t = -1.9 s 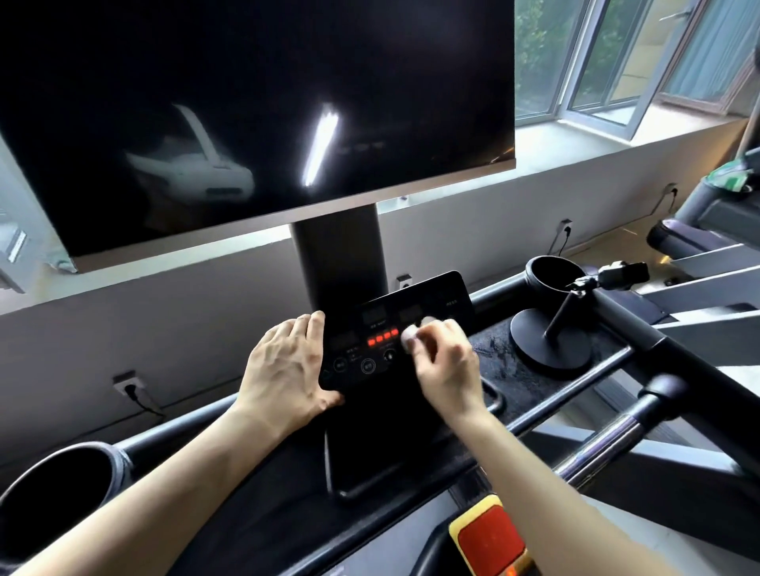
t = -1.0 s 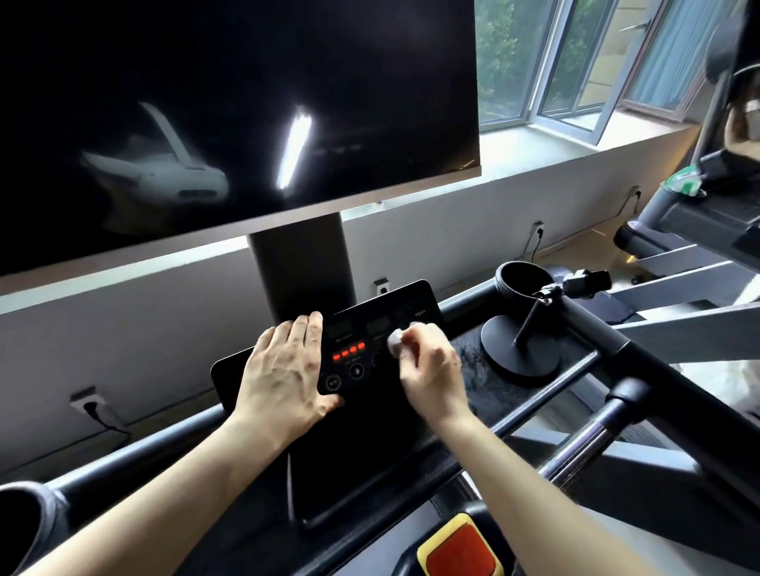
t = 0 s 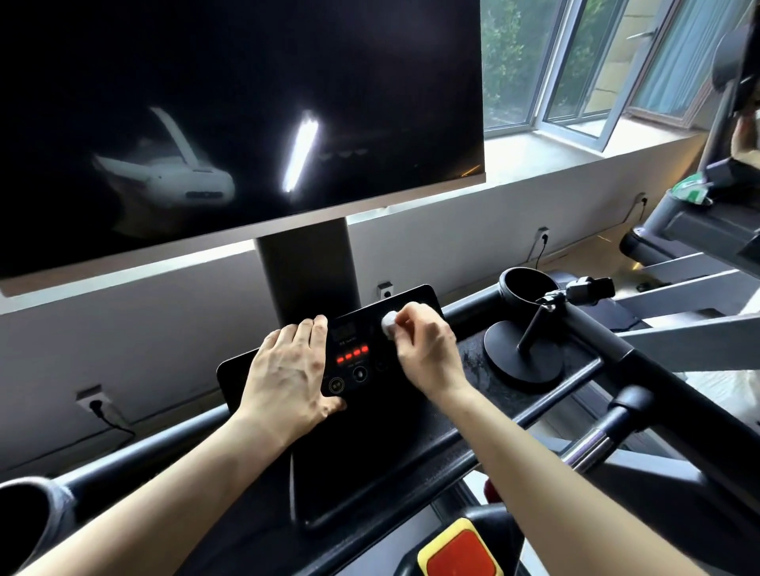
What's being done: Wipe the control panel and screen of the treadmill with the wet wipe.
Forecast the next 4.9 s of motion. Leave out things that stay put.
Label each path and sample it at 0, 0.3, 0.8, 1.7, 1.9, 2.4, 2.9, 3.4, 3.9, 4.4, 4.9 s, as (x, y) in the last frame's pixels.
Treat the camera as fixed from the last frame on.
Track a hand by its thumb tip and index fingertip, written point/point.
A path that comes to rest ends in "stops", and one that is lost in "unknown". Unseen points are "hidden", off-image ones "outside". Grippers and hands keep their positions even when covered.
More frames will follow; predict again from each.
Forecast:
white wet wipe: (391, 322) (411, 293) (386, 303) (421, 335) (425, 330) (442, 306) (430, 290) (425, 302) (434, 327) (391, 341) (359, 343)
left hand: (350, 404)/(318, 315) (348, 404)/(317, 315) (347, 405)/(316, 315) (351, 399)/(320, 310) (352, 397)/(320, 309) (351, 399)/(319, 312) (347, 403)/(316, 316) (346, 408)/(315, 321) (347, 404)/(316, 316) (300, 436)/(272, 337) (287, 433)/(260, 343)
right hand: (396, 325)/(400, 328) (414, 300)/(416, 303) (392, 305)/(394, 309) (424, 343)/(421, 342) (429, 335)/(429, 337) (448, 308)/(449, 311) (432, 291)/(437, 295) (426, 304)/(432, 308) (435, 335)/(435, 333) (407, 330)/(408, 332) (362, 341)/(369, 350)

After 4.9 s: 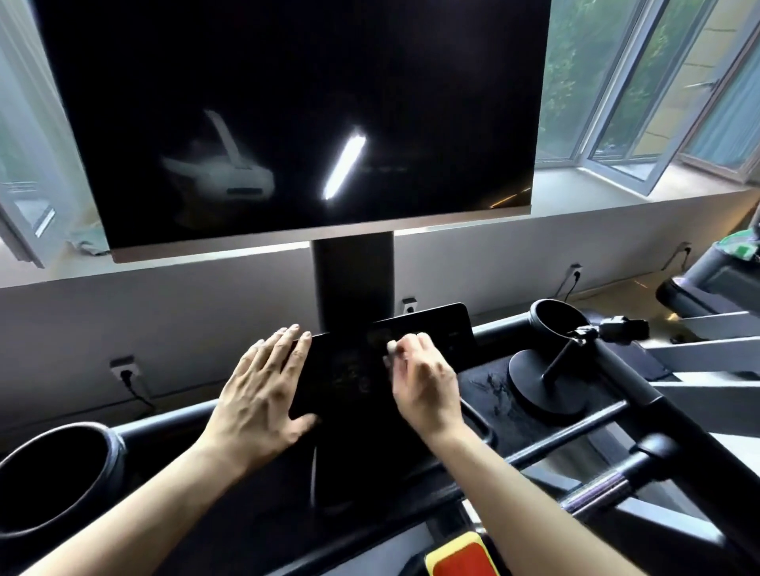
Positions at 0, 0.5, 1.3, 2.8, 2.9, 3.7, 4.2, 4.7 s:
white wet wipe: (392, 349) (305, 406) (384, 347) (134, 163) (114, 193) (114, 106) (99, 60) (69, 45)
left hand: (315, 423)/(302, 336) (316, 416)/(298, 337) (393, 347)/(387, 353) (89, 235)/(120, 220) (93, 233)/(117, 223) (65, 245)/(123, 228) (68, 239)/(102, 226) (16, 116)/(65, 72)
right hand: (395, 347)/(400, 357) (309, 404)/(315, 407) (382, 346)/(378, 342) (148, 162)/(149, 168) (124, 185)/(123, 196) (144, 115)/(130, 116) (121, 71)/(123, 80) (98, 57)/(95, 60)

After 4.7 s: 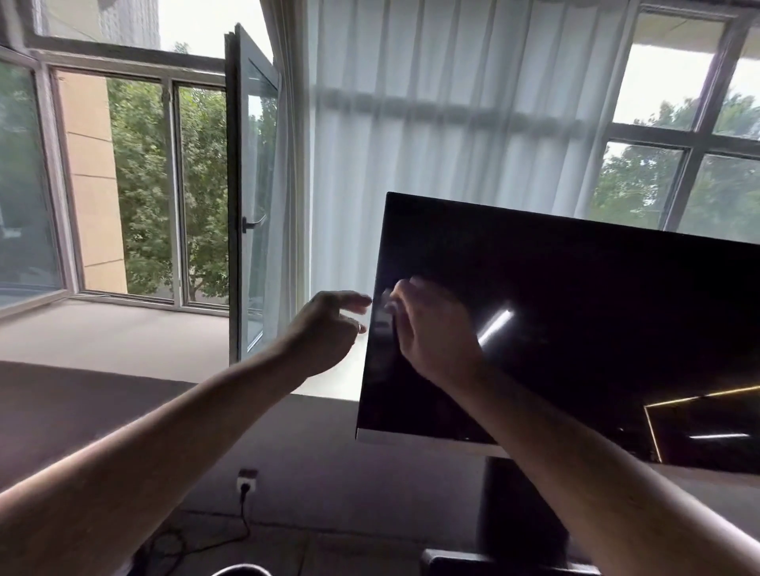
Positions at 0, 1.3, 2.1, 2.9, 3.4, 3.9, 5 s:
white wet wipe: (388, 299) (407, 223) (384, 206) (465, 207) (461, 210) (450, 234) (426, 367)
left hand: (343, 332)/(375, 308) (354, 305)/(369, 306) (359, 228)/(389, 192) (381, 220)/(410, 193) (393, 236)/(404, 195) (396, 283)/(375, 244) (396, 389)/(369, 309)
right hand: (401, 305)/(399, 308) (415, 239)/(409, 232) (393, 208)/(389, 204) (476, 217)/(470, 211) (473, 219)/(463, 214) (464, 244)/(449, 242) (445, 389)/(425, 379)

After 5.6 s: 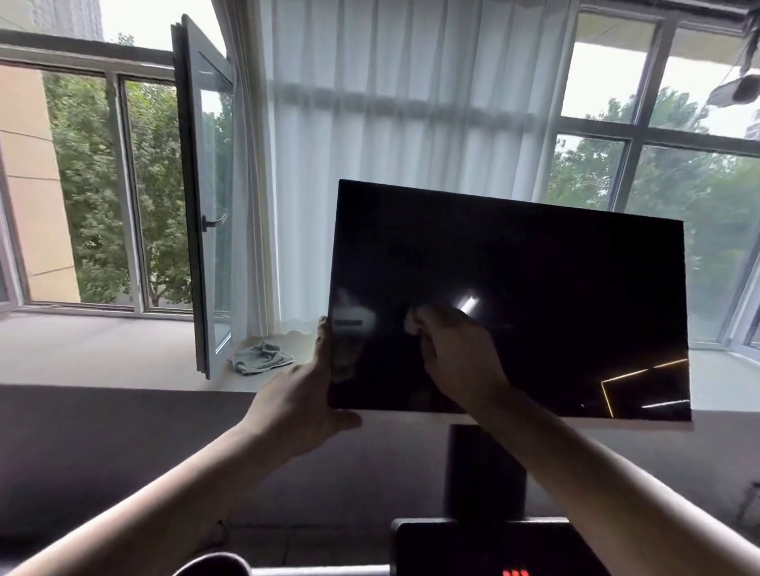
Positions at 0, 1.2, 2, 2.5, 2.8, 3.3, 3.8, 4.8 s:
white wet wipe: (412, 321) (401, 406) (414, 401) (426, 376) (427, 307) (417, 306) (425, 305) (467, 216)
left hand: (363, 417)/(322, 305) (375, 421)/(318, 316) (390, 394)/(323, 318) (381, 321)/(354, 264) (405, 263)/(398, 221) (429, 206)/(418, 193) (413, 207)/(424, 176) (408, 210)/(424, 180)
right hand: (428, 336)/(413, 330) (405, 406)/(406, 414) (425, 406)/(423, 408) (441, 387)/(438, 389) (438, 309)/(430, 313) (435, 320)/(428, 315) (436, 315)/(431, 312) (480, 216)/(472, 223)

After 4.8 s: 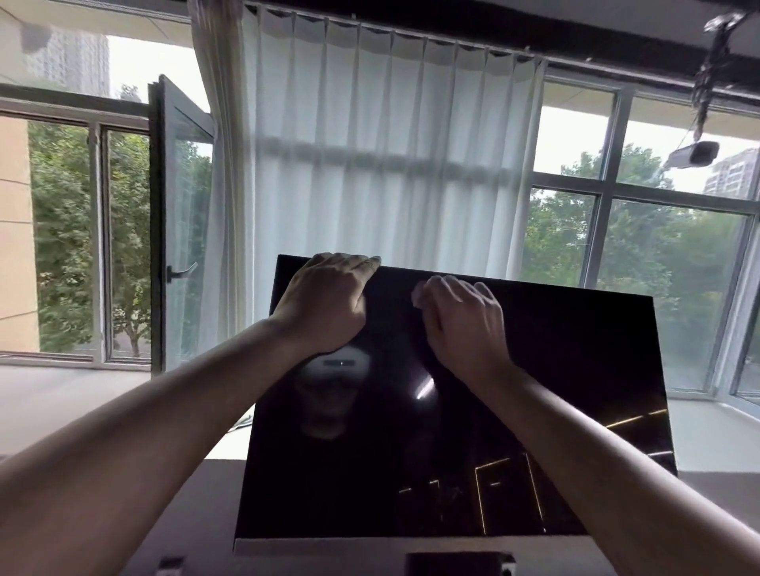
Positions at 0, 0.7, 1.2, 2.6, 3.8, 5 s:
white wet wipe: (419, 295) (414, 298) (410, 301) (413, 379) (439, 405) (416, 458)
left hand: (354, 288)/(374, 253) (358, 286)/(374, 268) (357, 289)/(370, 259) (422, 320)/(394, 255) (365, 530)/(342, 501) (366, 542)/(343, 535)
right hand: (433, 295)/(424, 302) (379, 281)/(378, 282) (424, 306)/(417, 309) (429, 389)/(422, 388) (454, 414)/(447, 407) (435, 471)/(427, 466)

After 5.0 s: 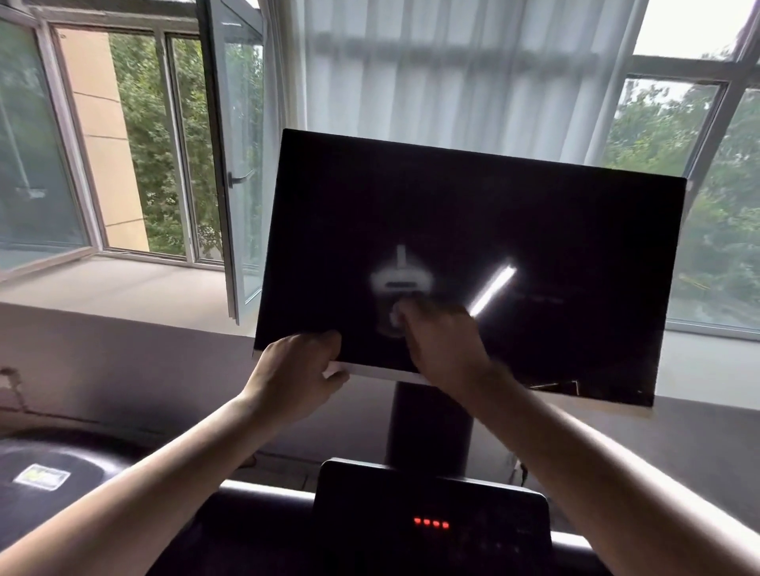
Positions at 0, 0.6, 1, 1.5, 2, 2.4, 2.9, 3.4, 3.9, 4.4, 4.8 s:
white wet wipe: (398, 315) (409, 370) (422, 371) (449, 368) (459, 334) (450, 331) (474, 283) (498, 223) (497, 187) (486, 161) (504, 156)
left hand: (349, 367)/(330, 358) (363, 371)/(333, 369) (384, 371)/(352, 372) (385, 370)/(353, 372) (384, 370)/(355, 373) (402, 301)/(393, 308) (432, 196)/(437, 149) (432, 190)/(440, 145) (429, 183)/(441, 136) (428, 185)/(441, 139) (426, 188)/(441, 144)
right hand: (413, 328)/(405, 320) (423, 383)/(421, 377) (435, 382)/(433, 379) (457, 377)/(459, 375) (470, 348)/(465, 341) (460, 346)/(460, 340) (478, 279)/(477, 287) (502, 222)/(507, 227) (505, 178)/(513, 186) (491, 153)/(498, 159) (517, 142)/(521, 152)

